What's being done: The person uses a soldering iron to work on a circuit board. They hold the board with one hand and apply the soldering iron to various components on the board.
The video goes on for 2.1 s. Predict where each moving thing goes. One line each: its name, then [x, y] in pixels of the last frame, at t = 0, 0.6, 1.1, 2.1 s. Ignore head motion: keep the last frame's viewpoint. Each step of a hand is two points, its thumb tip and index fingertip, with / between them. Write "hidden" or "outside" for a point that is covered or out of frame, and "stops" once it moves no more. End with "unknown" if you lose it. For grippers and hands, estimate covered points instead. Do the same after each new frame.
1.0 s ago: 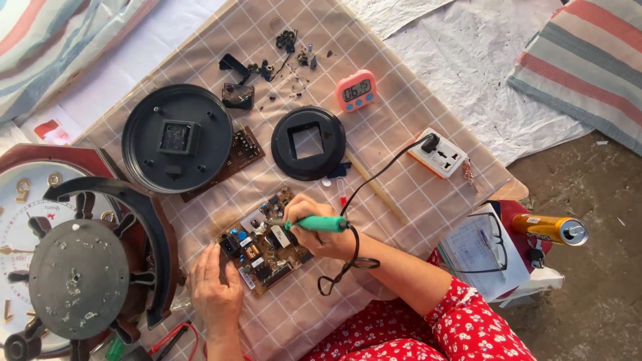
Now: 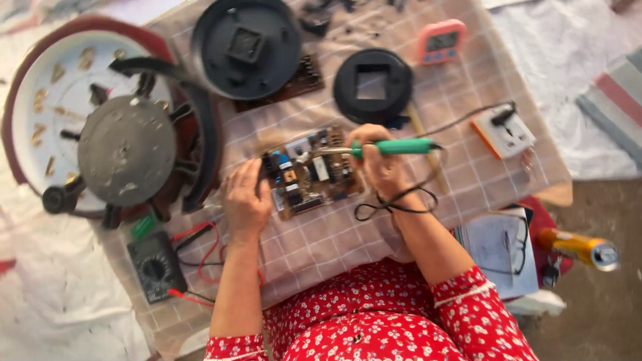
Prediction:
green-handled soldering iron: [386, 147] [412, 134] [397, 139] [412, 124]
right hand: [367, 146]/[359, 147] [407, 126]/[398, 132] [387, 135]/[384, 138] [408, 116]/[403, 121]

